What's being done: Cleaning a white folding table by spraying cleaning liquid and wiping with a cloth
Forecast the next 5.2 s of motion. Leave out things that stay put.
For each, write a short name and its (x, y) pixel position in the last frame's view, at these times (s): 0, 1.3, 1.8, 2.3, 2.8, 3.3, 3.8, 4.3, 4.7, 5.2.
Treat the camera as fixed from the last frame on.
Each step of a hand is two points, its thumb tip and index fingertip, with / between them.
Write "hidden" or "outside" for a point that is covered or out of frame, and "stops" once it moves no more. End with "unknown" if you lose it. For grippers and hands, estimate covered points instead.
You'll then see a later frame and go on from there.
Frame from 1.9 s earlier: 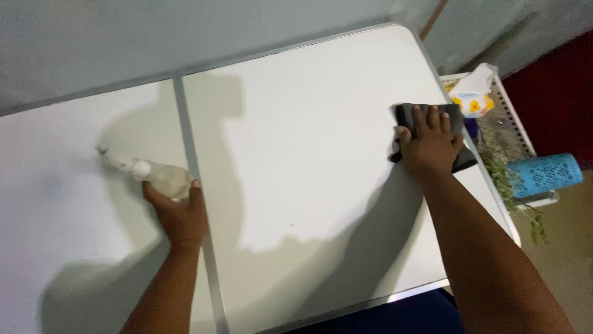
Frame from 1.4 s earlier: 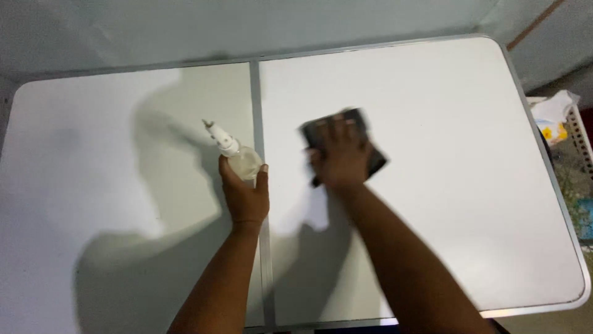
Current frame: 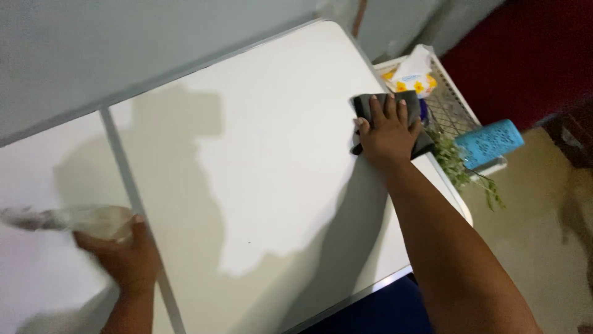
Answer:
dark gray folded cloth: (391, 124) (290, 149) (398, 129) (271, 151) (183, 201) (297, 154) (397, 138) (284, 167) (202, 211) (253, 186)
clear spray bottle with white nozzle: (82, 220) (82, 219) (88, 215) (95, 209) (97, 204) (83, 213) (94, 217) (110, 207) (125, 195) (98, 212)
left hand: (138, 219)/(76, 225) (134, 218)/(75, 218) (134, 214)/(79, 222) (139, 205)/(87, 208) (135, 206)/(82, 205) (135, 215)/(80, 213) (139, 215)/(80, 220) (148, 209)/(97, 206) (155, 202)/(106, 194) (146, 213)/(88, 213)
right hand: (361, 119)/(373, 98) (263, 158)/(266, 132) (369, 124)/(380, 102) (242, 162)/(246, 133) (151, 222)/(149, 192) (269, 163)/(273, 136) (367, 132)/(378, 111) (254, 174)/(261, 147) (169, 239)/(167, 203) (226, 203)/(223, 174)

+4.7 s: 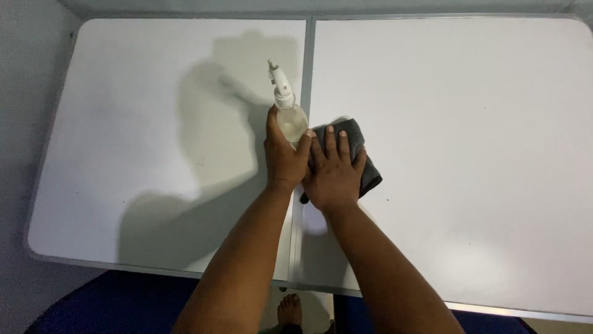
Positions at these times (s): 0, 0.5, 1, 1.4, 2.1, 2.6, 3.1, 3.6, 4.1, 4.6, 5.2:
dark gray folded cloth: (341, 159) (398, 158) outside (592, 188) (360, 167) (333, 166) (474, 176) outside (464, 173) (309, 170) (356, 178)
clear spray bottle with white nozzle: (289, 112) (257, 117) (261, 120) (253, 106) (277, 111) (270, 109) (247, 118) (256, 124) (251, 132) (255, 146) (251, 154)
left hand: (309, 131)/(276, 105) (289, 137)/(249, 115) (285, 133)/(258, 117) (284, 127)/(251, 109) (297, 132)/(265, 107) (293, 130)/(260, 104) (277, 133)/(250, 120) (285, 138)/(250, 123) (284, 150)/(243, 129) (274, 164)/(243, 138) (274, 171)/(241, 149)
right hand: (303, 169)/(313, 136) (367, 162)/(374, 134) (552, 157)/(577, 132) (552, 166)/(577, 147) (328, 168)/(344, 139) (302, 173)/(309, 142) (440, 175)/(457, 145) (588, 190)/outside (427, 170)/(446, 140) (277, 179)/(288, 149) (326, 186)/(332, 157)

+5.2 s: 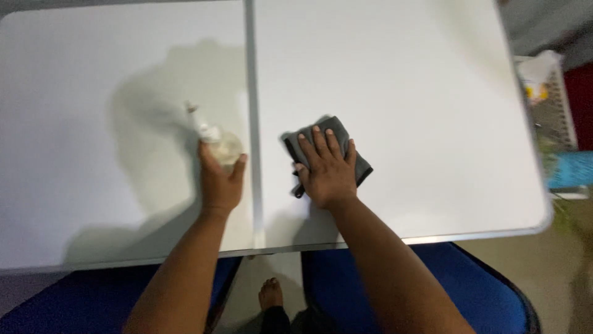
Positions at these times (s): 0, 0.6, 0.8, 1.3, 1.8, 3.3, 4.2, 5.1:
dark gray folded cloth: (325, 155) (484, 163) (523, 158) (423, 160) (283, 176) (517, 145) (291, 164) (467, 151)
clear spray bottle with white nozzle: (218, 141) (209, 146) (213, 145) (221, 144) (228, 142) (213, 141) (230, 134) (219, 139)
left hand: (244, 156)/(206, 137) (240, 159)/(208, 145) (242, 158)/(211, 143) (249, 156)/(213, 142) (248, 156)/(212, 134) (248, 152)/(211, 142) (253, 149)/(215, 127) (250, 155)/(212, 141)
right hand: (297, 166)/(300, 137) (452, 163)/(467, 137) (492, 149)/(508, 128) (393, 160)/(410, 132) (251, 187)/(260, 157) (485, 137)/(500, 117) (261, 180)/(261, 148) (435, 150)/(448, 124)

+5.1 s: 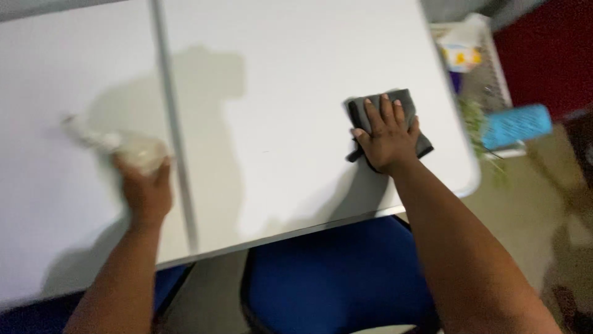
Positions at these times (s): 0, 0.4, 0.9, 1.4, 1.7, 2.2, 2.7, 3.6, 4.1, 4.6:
dark gray folded cloth: (387, 127) (441, 123) (358, 129) (216, 184) (218, 184) (336, 141) (443, 132) (305, 157) (223, 177) (311, 159)
clear spray bottle with white nozzle: (127, 148) (125, 154) (127, 144) (136, 144) (141, 145) (125, 149) (121, 150) (147, 155) stops
left hand: (168, 160)/(119, 150) (162, 161)/(118, 155) (168, 158)/(123, 147) (164, 158)/(119, 141) (171, 158)/(124, 142) (168, 161)/(118, 150) (161, 157)/(112, 148) (179, 167)/(135, 155) (178, 170)/(135, 154) (184, 169)/(137, 156)
right hand: (357, 130)/(367, 102) (409, 116)/(429, 94) (325, 134)/(341, 103) (186, 205)/(189, 166) (188, 209)/(184, 174) (309, 153)/(313, 121) (412, 130)/(426, 105) (279, 179)/(280, 142) (190, 202)/(191, 166) (291, 190)/(283, 154)

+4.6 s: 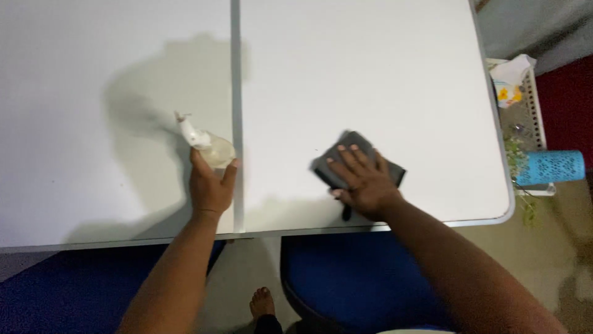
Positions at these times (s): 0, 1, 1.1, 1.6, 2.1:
dark gray folded cloth: (357, 170) (473, 175) (446, 178) (281, 196) (280, 199)
clear spray bottle with white nozzle: (208, 145) (194, 140) (197, 141) (210, 141) (211, 145)
right hand: (333, 196)/(330, 161) (439, 181)/(450, 151) (415, 189)/(423, 157) (275, 235)/(255, 210) (272, 235)/(251, 211)

